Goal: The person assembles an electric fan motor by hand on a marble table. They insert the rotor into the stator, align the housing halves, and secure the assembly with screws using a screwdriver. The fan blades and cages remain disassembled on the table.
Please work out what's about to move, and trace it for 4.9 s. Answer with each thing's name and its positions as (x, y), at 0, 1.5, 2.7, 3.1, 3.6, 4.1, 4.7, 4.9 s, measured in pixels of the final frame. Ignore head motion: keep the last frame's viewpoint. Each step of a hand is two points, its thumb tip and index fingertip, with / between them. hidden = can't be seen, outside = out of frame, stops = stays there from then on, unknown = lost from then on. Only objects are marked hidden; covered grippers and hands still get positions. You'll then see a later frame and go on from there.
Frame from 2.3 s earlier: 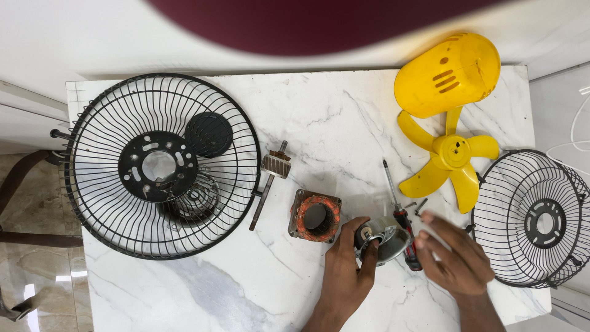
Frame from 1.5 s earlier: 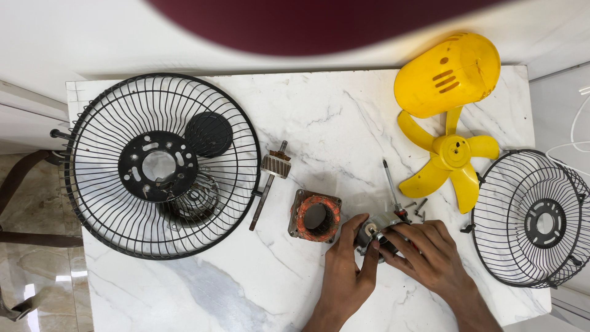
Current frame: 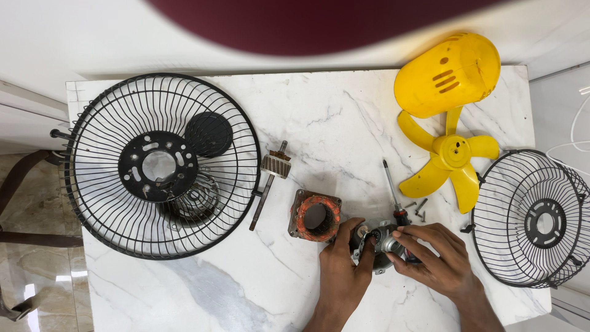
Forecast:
small silver bearing retainer plate: (392, 243) (420, 215) (403, 212) stops
right hand: (390, 255)/(398, 233) (427, 218)/(434, 210) (391, 245)/(387, 236) (391, 241)/(387, 231) (392, 247)/(385, 234) stops

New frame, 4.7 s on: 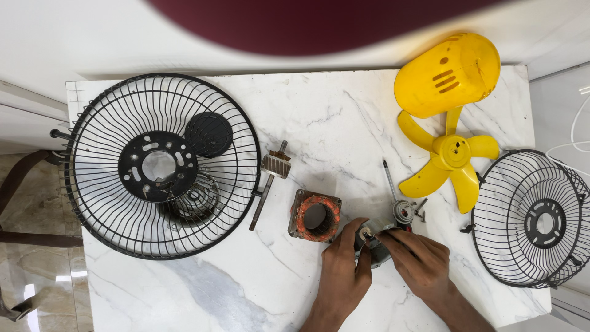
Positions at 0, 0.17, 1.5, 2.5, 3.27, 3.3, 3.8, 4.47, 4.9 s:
small silver bearing retainer plate: (404, 212) (404, 212) (404, 212) (404, 212) (401, 214) (401, 214) (432, 236) (380, 242) (374, 241)
left hand: (362, 250)/(362, 221) (362, 251)/(362, 222) (363, 251)/(362, 222) (367, 251)/(362, 222) (364, 250)/(358, 222) (364, 251)/(358, 222) (365, 251)/(360, 222) (368, 246)/(363, 221) (375, 245)/(368, 223)
right hand: (389, 245)/(385, 233) (390, 246)/(384, 233) (389, 245)/(386, 234) (389, 242)/(387, 233) (411, 224)/(398, 199) (408, 224)/(397, 199) (404, 248)/(419, 226) (386, 257)/(385, 241) (387, 256)/(382, 241)

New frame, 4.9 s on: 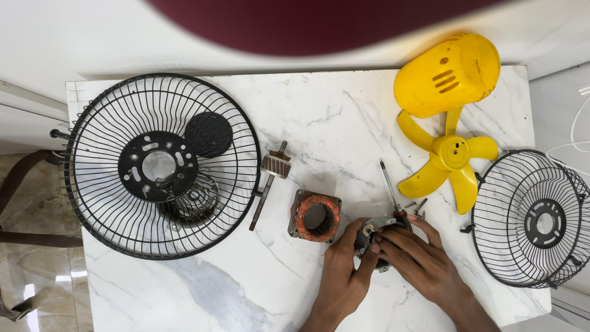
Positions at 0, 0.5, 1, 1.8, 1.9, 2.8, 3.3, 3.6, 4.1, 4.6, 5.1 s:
right hand: (386, 256)/(381, 241) (389, 254)/(383, 240) (395, 239)/(400, 222) (395, 240)/(397, 229) (395, 241)/(396, 229) (394, 243)/(392, 232) (393, 242)/(393, 231) (387, 246)/(391, 230) (383, 249)/(383, 227) stops

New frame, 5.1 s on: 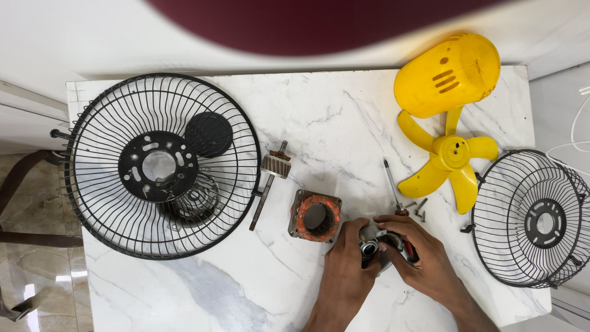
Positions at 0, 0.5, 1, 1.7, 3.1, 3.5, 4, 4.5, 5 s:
gray metal motor housing half: (377, 249) (378, 252) (378, 254) (380, 263) (384, 261) stops
left hand: (380, 253)/(364, 220) (373, 260)/(366, 226) (377, 267)/(368, 224) (378, 263)/(364, 229) (387, 260)/(368, 241) (380, 263)/(365, 236) (378, 260)/(366, 233) (376, 263)/(370, 228) (379, 263)/(370, 227)
right hand: (381, 249)/(382, 226) (382, 252)/(383, 227) (381, 253)/(381, 228) (386, 252)/(384, 233) (388, 255)/(382, 234) (390, 256)/(383, 231) (388, 257)/(384, 232) (388, 258)/(393, 240) (389, 253)/(389, 235)

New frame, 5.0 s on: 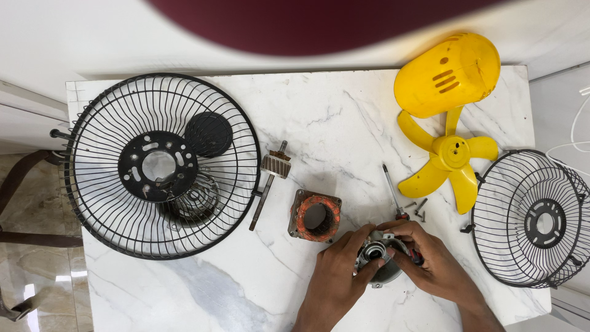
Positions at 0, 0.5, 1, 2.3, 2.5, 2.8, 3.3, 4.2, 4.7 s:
right hand: (389, 253)/(389, 234) (386, 248)/(383, 232) (389, 265)/(382, 232) (379, 272)/(376, 230) (383, 269)/(376, 230) (390, 253)/(378, 230) (392, 247)/(379, 231) (388, 247)/(382, 230) (383, 259)/(378, 234)

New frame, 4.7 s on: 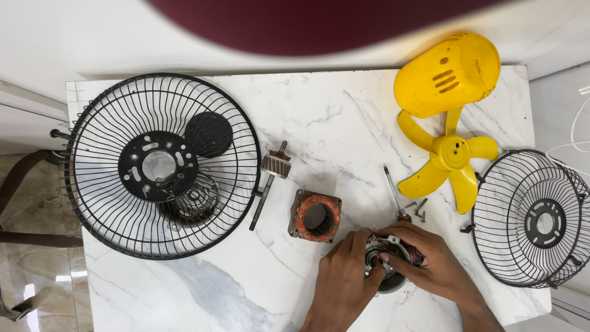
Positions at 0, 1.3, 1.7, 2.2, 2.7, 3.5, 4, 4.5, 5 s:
gray metal motor housing half: (386, 262) (382, 260) (380, 254) (389, 249) (386, 249) (384, 249) (385, 248) (393, 252) (398, 253)
left hand: (377, 264)/(368, 236) (373, 262)/(367, 238) (368, 265)/(370, 239) (371, 263)/(372, 237) (376, 263)/(370, 239) (371, 258)/(371, 231) (360, 261)/(368, 235) (364, 264)/(373, 240) (370, 255)/(373, 233)
right hand: (383, 259)/(378, 234) (384, 262)/(383, 235) (384, 256)/(383, 231) (392, 246)/(397, 231) (394, 248)/(392, 229) (385, 250)/(388, 232) (388, 249)/(390, 229) (400, 254)/(395, 234) (404, 254)/(413, 239)

